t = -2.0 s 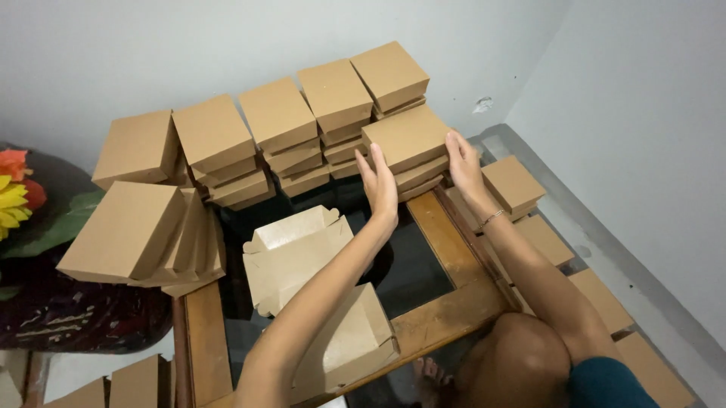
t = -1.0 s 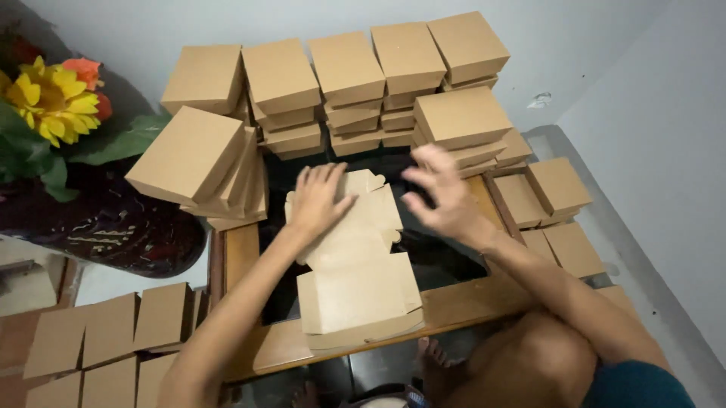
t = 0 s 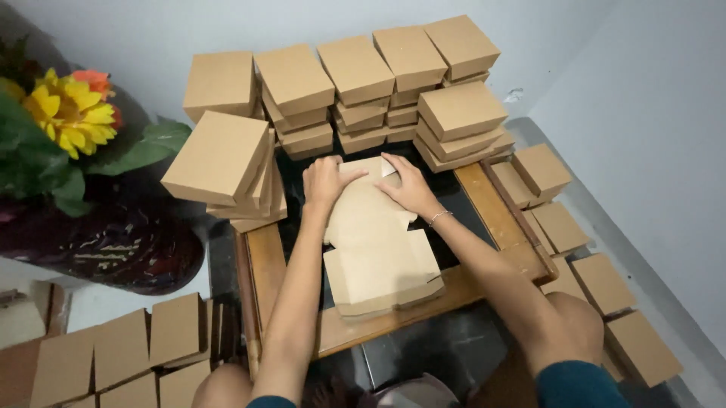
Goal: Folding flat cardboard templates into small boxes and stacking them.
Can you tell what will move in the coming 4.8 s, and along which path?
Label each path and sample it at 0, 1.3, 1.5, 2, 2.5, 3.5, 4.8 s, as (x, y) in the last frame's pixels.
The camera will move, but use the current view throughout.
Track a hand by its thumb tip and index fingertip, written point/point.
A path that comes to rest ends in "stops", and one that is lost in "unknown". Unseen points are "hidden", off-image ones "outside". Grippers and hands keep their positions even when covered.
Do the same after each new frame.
left hand: (369, 175)/(344, 174) (346, 181)/(345, 161) (345, 180)/(346, 160) (341, 184)/(346, 163) (339, 168)/(342, 173) (349, 192)/(347, 184) (358, 200)/(343, 160)
right hand: (377, 186)/(381, 152) (374, 180)/(370, 158) (375, 179)/(373, 158) (379, 178)/(375, 161) (386, 179)/(382, 175) (383, 201)/(376, 187) (370, 184)/(373, 180)

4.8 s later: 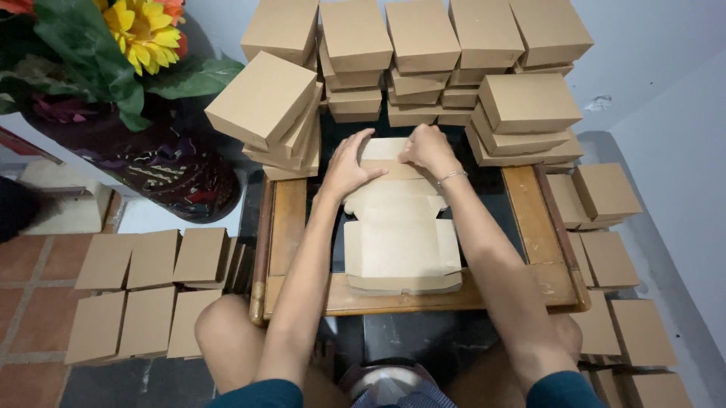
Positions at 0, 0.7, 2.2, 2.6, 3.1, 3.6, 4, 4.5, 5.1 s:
flat cardboard box template: (398, 222) (393, 223) (400, 220) (399, 220) (399, 217) (399, 221) (397, 218) (395, 214) (406, 194)
left hand: (386, 176)/(375, 132) (390, 179)/(371, 126) (388, 176)/(380, 139) (393, 191)/(387, 161) (382, 157)/(383, 153) (382, 160)/(384, 154) (378, 152)/(378, 148) (356, 130)/(363, 130) (326, 123)/(370, 131)
right hand: (398, 160)/(402, 156) (371, 149)/(371, 150) (418, 159)/(431, 159) (431, 147)/(437, 160) (418, 160)/(435, 153) (419, 172)/(431, 154) (418, 168)/(432, 146) (424, 163)/(431, 159) (455, 136)/(456, 139)

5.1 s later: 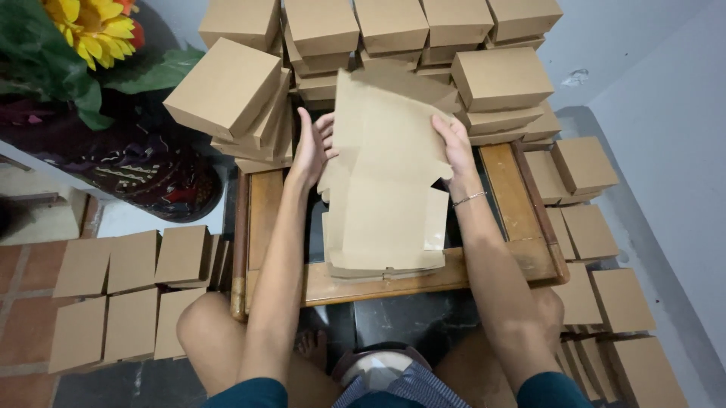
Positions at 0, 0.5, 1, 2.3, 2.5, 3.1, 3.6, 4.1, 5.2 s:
flat cardboard box template: (387, 176) (395, 152) (376, 171) (376, 179) (379, 183) stops
left hand: (298, 106)/(346, 114) (314, 108)/(343, 117) (349, 125)/(342, 111) (368, 121)/(365, 122) (396, 131)/(379, 136) (416, 148)/(404, 143) (399, 149)/(399, 145) (398, 179)/(394, 148) (400, 185)/(410, 169)
right hand: (432, 114)/(433, 117) (434, 108)/(435, 115) (411, 125)/(420, 111) (369, 186)/(363, 170) (366, 186)/(375, 187) (368, 186)/(373, 165) (388, 184)/(398, 182) (412, 145)/(421, 160) (406, 149)/(407, 151)

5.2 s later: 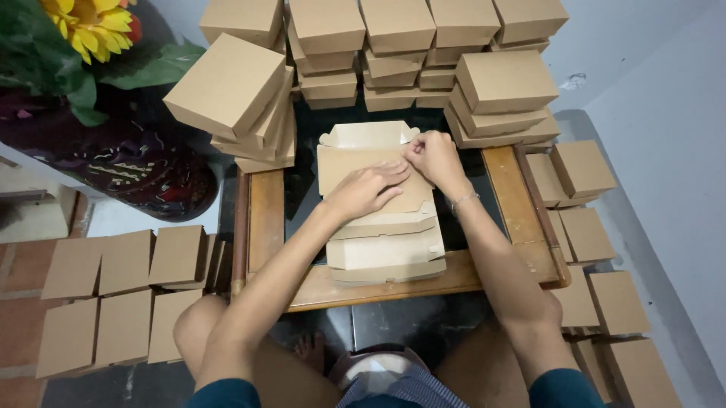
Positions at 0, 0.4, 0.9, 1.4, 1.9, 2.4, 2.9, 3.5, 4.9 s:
left hand: (404, 191)/(414, 174) (403, 194)/(412, 174) (403, 195)/(410, 176) (399, 195)/(401, 189) (402, 195)/(396, 192) (404, 194)/(406, 181) (403, 195)/(409, 173) (403, 195)/(408, 173) (405, 218)/(405, 177)
right hand: (409, 153)/(410, 156) (400, 151)/(404, 151) (376, 150)/(378, 148) (355, 151)/(358, 148) (347, 152)/(352, 150) (367, 149)/(374, 146) (397, 144)/(400, 143) (402, 148)/(414, 150) (368, 149)/(379, 144)

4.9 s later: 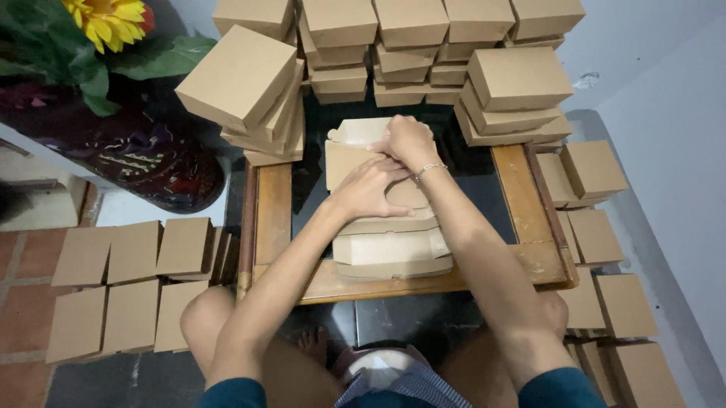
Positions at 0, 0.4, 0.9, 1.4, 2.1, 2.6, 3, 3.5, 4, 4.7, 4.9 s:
flat cardboard box template: (383, 187) (386, 187) (388, 185) (388, 183) (388, 176) (387, 168) (384, 161) (391, 163) (392, 170) (387, 177) (388, 177)
left hand: (415, 217)/(415, 175) (405, 223)/(406, 155) (402, 224)/(400, 149) (401, 209)/(397, 149) (381, 147)/(386, 143) (377, 130)/(381, 130) (378, 130)/(384, 139) (393, 164)/(392, 157) (388, 191)/(398, 152) (408, 213)/(410, 163) (411, 214)/(414, 166)
right hand: (378, 147)/(389, 142) (400, 150)/(418, 150) (431, 131)/(435, 149) (440, 128)/(434, 148) (457, 125)/(446, 137) (391, 181)/(394, 170) (386, 182)/(391, 156) (381, 191)/(386, 178) (398, 244)/(369, 222) (424, 196)/(409, 207) (416, 147)/(412, 148)

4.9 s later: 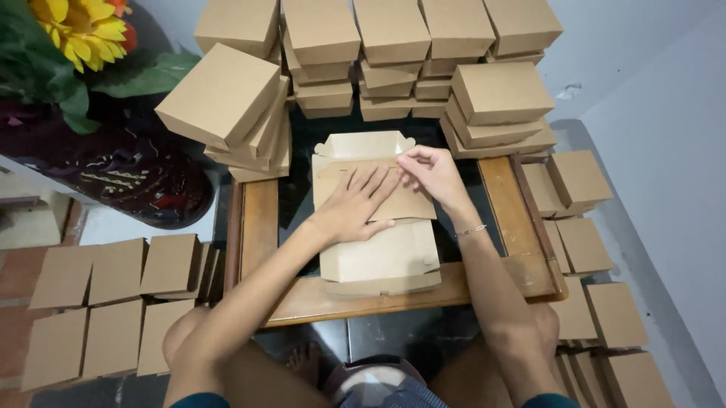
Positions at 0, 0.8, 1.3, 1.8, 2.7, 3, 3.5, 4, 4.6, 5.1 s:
left hand: (395, 228)/(398, 179) (397, 234)/(398, 187) (397, 233)/(400, 186) (397, 233)/(400, 185) (395, 232)/(394, 195) (398, 233)/(394, 194) (399, 234)/(399, 188) stops
right hand: (399, 160)/(396, 161) (403, 160)/(402, 162) (383, 163)/(391, 154) (361, 164)/(372, 157) (335, 167)/(346, 158) (338, 164)/(346, 164) (370, 160)/(380, 157) (392, 161)/(406, 161) (397, 160)/(411, 164) (370, 161)/(382, 153)

